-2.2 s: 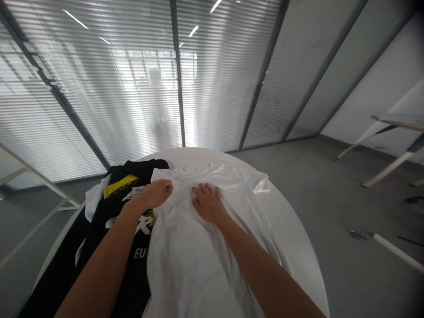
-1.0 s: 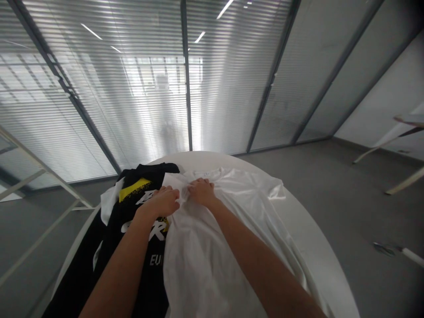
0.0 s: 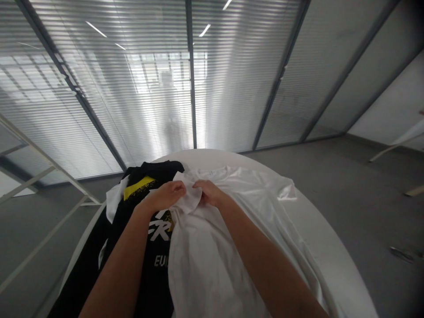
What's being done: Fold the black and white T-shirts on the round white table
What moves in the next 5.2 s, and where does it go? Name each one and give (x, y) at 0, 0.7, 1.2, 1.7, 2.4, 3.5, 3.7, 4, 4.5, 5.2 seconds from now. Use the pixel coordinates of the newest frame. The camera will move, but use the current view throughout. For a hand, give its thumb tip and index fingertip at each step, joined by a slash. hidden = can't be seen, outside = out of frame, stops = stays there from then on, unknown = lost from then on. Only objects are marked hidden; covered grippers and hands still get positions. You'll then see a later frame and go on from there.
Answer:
white T-shirt: (222, 240) (222, 241) (223, 241) (221, 240) (219, 235) (220, 236) (223, 238) (226, 244) (229, 245) (230, 245)
left hand: (183, 190)/(185, 194) (182, 192)/(183, 180) (181, 188)/(184, 178) (183, 193)/(183, 179) (184, 195)/(186, 181) (183, 194)/(184, 183) stops
right hand: (194, 187)/(194, 186) (197, 196)/(186, 187) (192, 193)/(186, 189) unknown

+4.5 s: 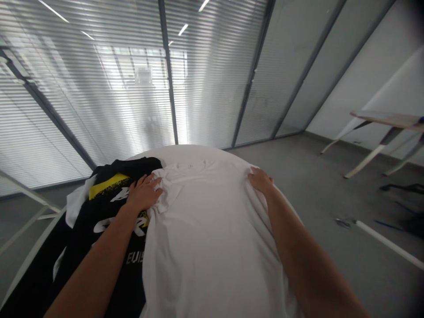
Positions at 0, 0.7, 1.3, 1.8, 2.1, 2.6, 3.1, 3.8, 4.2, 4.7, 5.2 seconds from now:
right hand: (251, 173)/(252, 168) (252, 173)/(251, 168) (256, 176)/(255, 171) (256, 170)/(255, 163) (241, 169)/(236, 156) (223, 181)/(220, 166) (221, 177)/(222, 168) (228, 178)/(227, 171) (226, 176)/(225, 164) (225, 173)/(220, 164) (208, 182)/(197, 169)

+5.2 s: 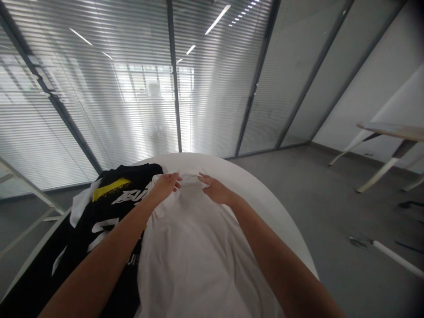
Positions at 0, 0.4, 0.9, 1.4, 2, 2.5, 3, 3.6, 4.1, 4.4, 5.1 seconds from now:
white T-shirt: (197, 242) (200, 240) (191, 245) (187, 246) (181, 244) (182, 245) (182, 245) (182, 244) (200, 242) (198, 242) (205, 240)
left hand: (178, 174)/(182, 182) (194, 175)/(195, 180) (182, 169)/(183, 173) (154, 177)/(151, 180) (156, 194)/(145, 196) (156, 193)/(155, 191) (155, 196)/(152, 194) (162, 192)/(159, 182) (177, 210)/(184, 201) (174, 208)/(180, 199) (181, 213)/(189, 200)
right hand: (206, 190)/(195, 177) (205, 192)/(197, 178) (197, 197)/(198, 201) (156, 243)/(152, 244) (197, 201)/(197, 199) (188, 206)/(187, 194) (188, 197)/(185, 187) (193, 195)/(190, 194) (212, 184)/(209, 180) (210, 192)/(209, 190) (214, 184)/(213, 182)

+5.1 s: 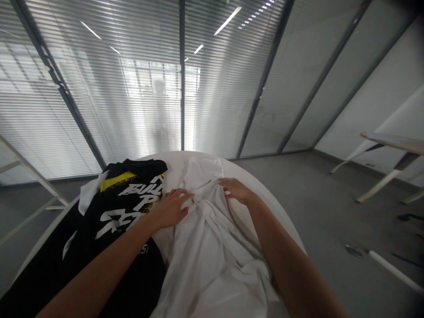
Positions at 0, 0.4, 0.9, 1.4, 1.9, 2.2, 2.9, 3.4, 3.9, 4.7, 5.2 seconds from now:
white T-shirt: (207, 235) (208, 232) (206, 231) (205, 229) (203, 228) (202, 229) (200, 231) (198, 230) (195, 226) stops
left hand: (185, 208)/(193, 196) (183, 209)/(189, 202) (180, 207)/(181, 206) (177, 199)/(176, 200) (174, 199)/(174, 197) (174, 199)/(174, 197) (180, 200)/(180, 201) (177, 203)/(179, 203) (172, 203)/(176, 203) stops
right hand: (218, 183)/(216, 181) (221, 189)/(221, 184) (222, 197)/(224, 200) (221, 205)/(224, 204) (216, 215)/(222, 215) (211, 216)/(214, 215) (205, 230)/(205, 220) (202, 251)/(185, 236) (169, 288)/(151, 264) (158, 303)/(154, 297) (162, 293)/(152, 294)

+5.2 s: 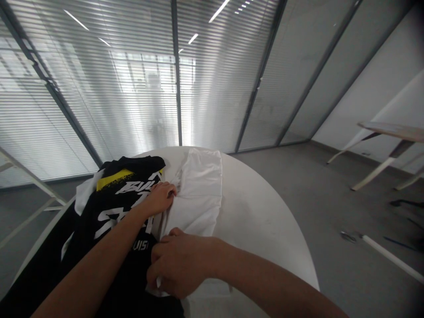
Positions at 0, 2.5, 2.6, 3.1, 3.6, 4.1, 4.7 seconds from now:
white T-shirt: (193, 222) (193, 232) (194, 234) (193, 236) (192, 235) (192, 227) (191, 228)
left hand: (170, 196)/(175, 196) (179, 203)/(180, 203) (178, 198)/(174, 205) (178, 184)/(170, 187) (178, 185)/(176, 185) (175, 169)/(171, 162) unknown
right hand: (164, 289)/(153, 290) (217, 186)/(219, 184) (214, 192)/(213, 188) (211, 187)/(210, 182) (208, 182)/(207, 184) (214, 160)/(212, 161) (214, 163)/(216, 162)

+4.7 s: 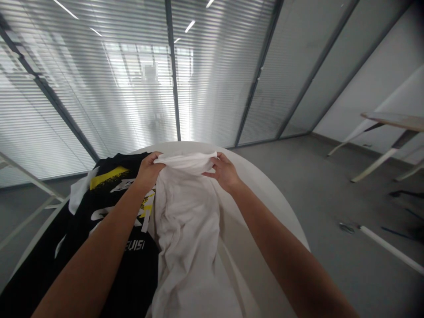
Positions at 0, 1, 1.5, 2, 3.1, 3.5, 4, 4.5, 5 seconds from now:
right hand: (212, 158)/(214, 157) (214, 149)/(217, 149) (215, 148)/(217, 147) (215, 149)/(218, 148) (211, 152)/(214, 151) (216, 161)/(215, 164) (204, 174)/(206, 169) (201, 199)/(195, 194) (199, 201)/(203, 195)

